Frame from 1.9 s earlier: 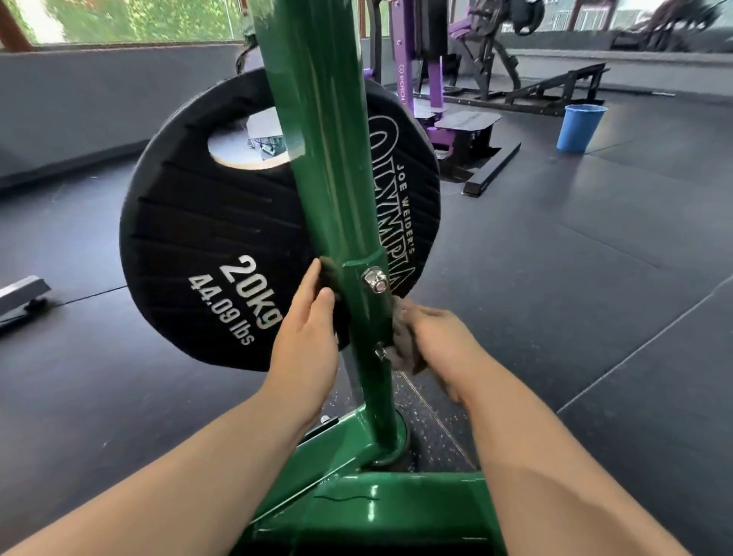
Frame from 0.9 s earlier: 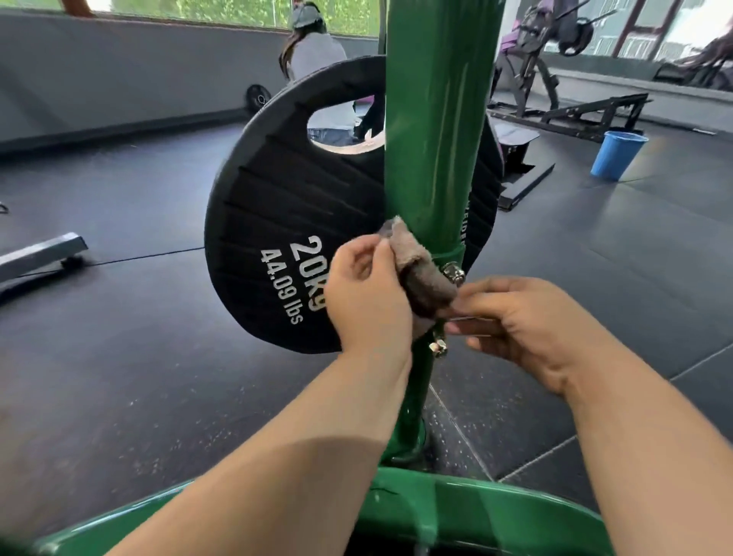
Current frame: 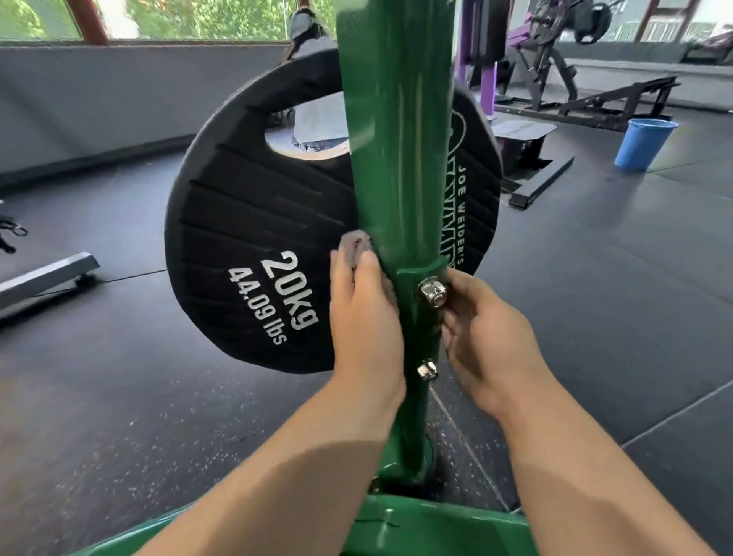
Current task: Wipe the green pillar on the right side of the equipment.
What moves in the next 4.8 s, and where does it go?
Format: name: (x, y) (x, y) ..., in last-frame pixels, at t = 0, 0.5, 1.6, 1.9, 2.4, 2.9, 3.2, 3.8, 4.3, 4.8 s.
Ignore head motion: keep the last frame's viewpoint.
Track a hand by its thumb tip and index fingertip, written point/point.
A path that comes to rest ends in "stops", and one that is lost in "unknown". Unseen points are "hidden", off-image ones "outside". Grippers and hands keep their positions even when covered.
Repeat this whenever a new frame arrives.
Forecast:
gray-brown cleaning cloth: (359, 249) (392, 373) (429, 320) (425, 272) (429, 335) (422, 373) (422, 359) (420, 408) (424, 367) (436, 397)
left hand: (369, 257)/(361, 237) (418, 381)/(386, 349) (367, 311)/(377, 327) (369, 320)/(366, 337) (381, 355)/(398, 346) (384, 390)/(393, 365) (392, 409)/(400, 384) (394, 460)/(394, 412) (390, 463)/(390, 420) (393, 425)/(401, 411)
right hand: (442, 277)/(417, 269) (416, 397)/(397, 399) (411, 320)/(390, 317) (426, 285)/(408, 265) (425, 349)/(407, 334) (418, 378)/(399, 382) (423, 358)/(401, 351) (414, 400)/(402, 412) (418, 364)/(408, 371) (430, 385)/(414, 386)

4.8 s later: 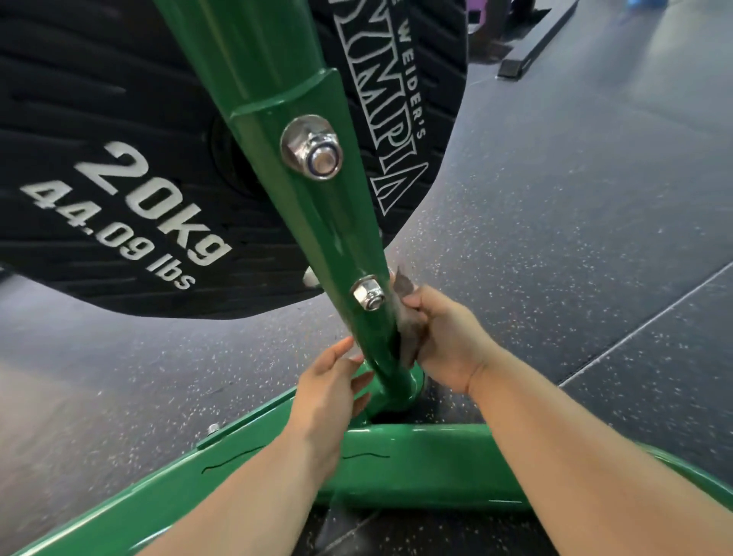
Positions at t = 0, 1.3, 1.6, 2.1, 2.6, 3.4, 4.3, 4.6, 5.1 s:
gray-brown cleaning cloth: (408, 319) (380, 395) (351, 357) (364, 369) (364, 359) (363, 345) outside (179, 70) (157, 19)
left hand: (360, 359)/(369, 341) (367, 416)/(372, 402) (352, 380)/(365, 369) (349, 384)/(371, 371) (353, 359)/(364, 352) (356, 321)/(364, 320) outside (148, 36)/(215, 60) outside
right hand: (401, 306)/(377, 311) (409, 389)/(395, 400) (406, 367)/(389, 345) (408, 386)/(374, 323) (407, 347)/(370, 336) (403, 310)/(367, 279) (372, 207)/(301, 183) (366, 166)/(319, 106) (353, 61)/(250, 44)

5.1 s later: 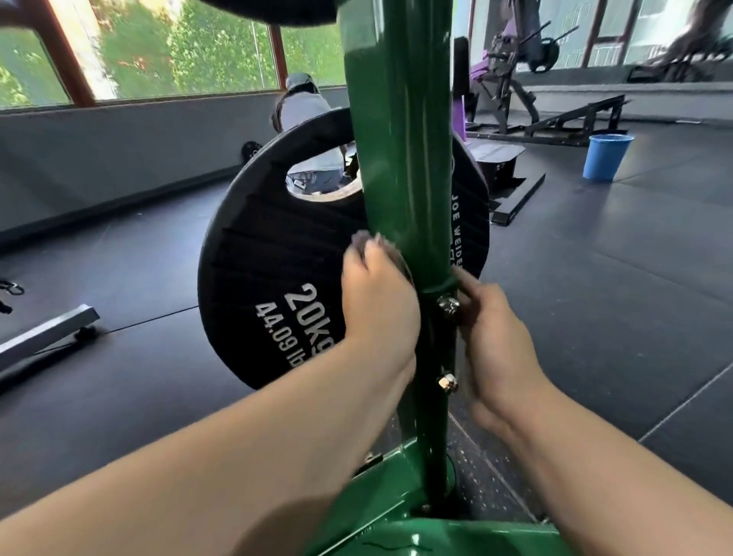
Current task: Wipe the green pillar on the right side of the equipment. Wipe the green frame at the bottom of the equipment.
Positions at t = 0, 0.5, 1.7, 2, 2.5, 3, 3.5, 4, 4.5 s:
gray-brown cleaning cloth: (376, 246) (383, 273) (406, 466) (387, 475) (370, 487) outside outside hidden hidden
left hand: (370, 225)/(378, 219) (376, 264)/(380, 244) (406, 461)/(393, 446) (378, 480)/(389, 470) (369, 512)/(360, 470) (401, 509)/(404, 497) (534, 517)/(520, 507) unknown
right hand: (464, 273)/(422, 264) (446, 173)/(413, 179) (447, 469)/(439, 455) (393, 492)/(381, 453) (373, 493)/(365, 470) outside/(440, 546) (569, 555)/outside unknown

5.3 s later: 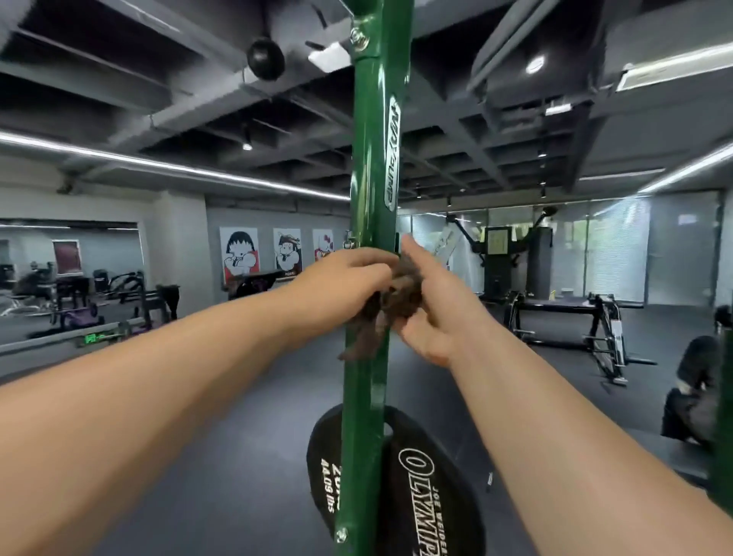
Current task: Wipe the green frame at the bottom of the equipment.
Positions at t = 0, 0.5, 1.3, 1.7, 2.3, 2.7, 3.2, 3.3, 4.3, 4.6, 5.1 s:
gray-brown cleaning cloth: (385, 307) (413, 184) (418, 463) (419, 430) outside outside outside outside hidden hidden hidden
left hand: (387, 271)/(412, 256) (397, 212)/(388, 203) (396, 458)/(390, 465) (386, 404)/(382, 406) outside outside outside outside unknown
right hand: (396, 246)/(378, 263) (406, 180)/(398, 175) (436, 463)/(422, 440) (433, 428)/(433, 420) outside outside outside outside unknown

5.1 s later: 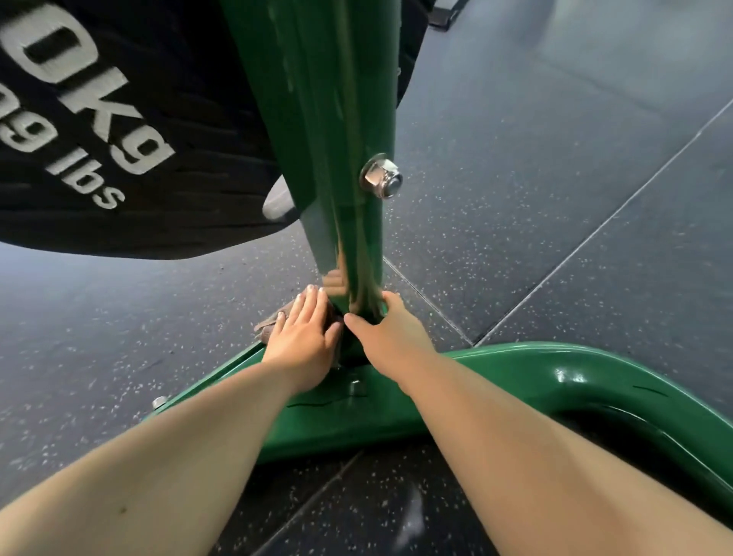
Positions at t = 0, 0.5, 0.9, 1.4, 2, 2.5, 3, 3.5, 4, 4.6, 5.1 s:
gray-brown cleaning cloth: (275, 326) (279, 322) (262, 351) (242, 388) (265, 374) (320, 321) (317, 347) (297, 365) (305, 331) (288, 343) (126, 458)
left hand: (336, 320)/(321, 284) (333, 324)/(317, 282) (291, 373)/(303, 329) (267, 416)/(279, 366) (285, 392)/(293, 345) (317, 328)/(321, 299) (333, 381)/(353, 352) (297, 388)/(320, 347) (303, 345)/(316, 311) (298, 364)/(302, 326) (163, 465)/(159, 416)
right hand: (351, 314)/(367, 298) (355, 318)/(367, 300) (362, 324)/(378, 292) (365, 327)/(376, 310) (369, 331)/(377, 314) (364, 340)/(378, 315) (374, 341)/(373, 319) (374, 343)/(365, 349) (345, 336)/(323, 341) (330, 329)/(311, 310) (273, 359)/(253, 338)

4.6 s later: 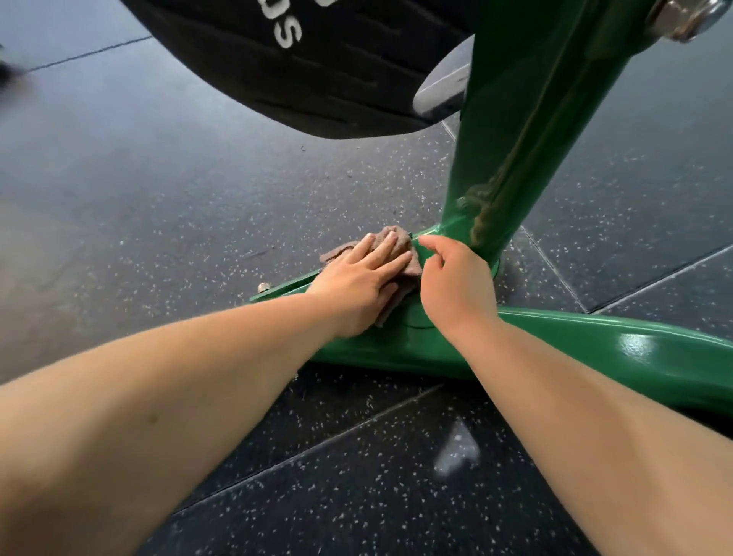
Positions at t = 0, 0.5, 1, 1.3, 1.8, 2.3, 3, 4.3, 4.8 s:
gray-brown cleaning cloth: (387, 261) (233, 327) (170, 362) (387, 243) (341, 251) (333, 256) (338, 276) (234, 358) (204, 361)
left hand: (395, 284)/(402, 249) (263, 342)/(261, 300) (172, 365)/(185, 339) (377, 225)/(384, 220) (340, 241)/(342, 256) (329, 238)/(335, 251) (343, 289)/(354, 266) (195, 369)/(173, 333) (186, 377)/(179, 318)
right hand: (441, 253)/(421, 231) (372, 272)/(354, 249) (391, 261)/(383, 227) (423, 246)/(418, 198) (429, 258)/(410, 200) (444, 252)/(425, 254) (437, 254)/(419, 255) (272, 387)/(252, 382) (223, 357)/(194, 331)

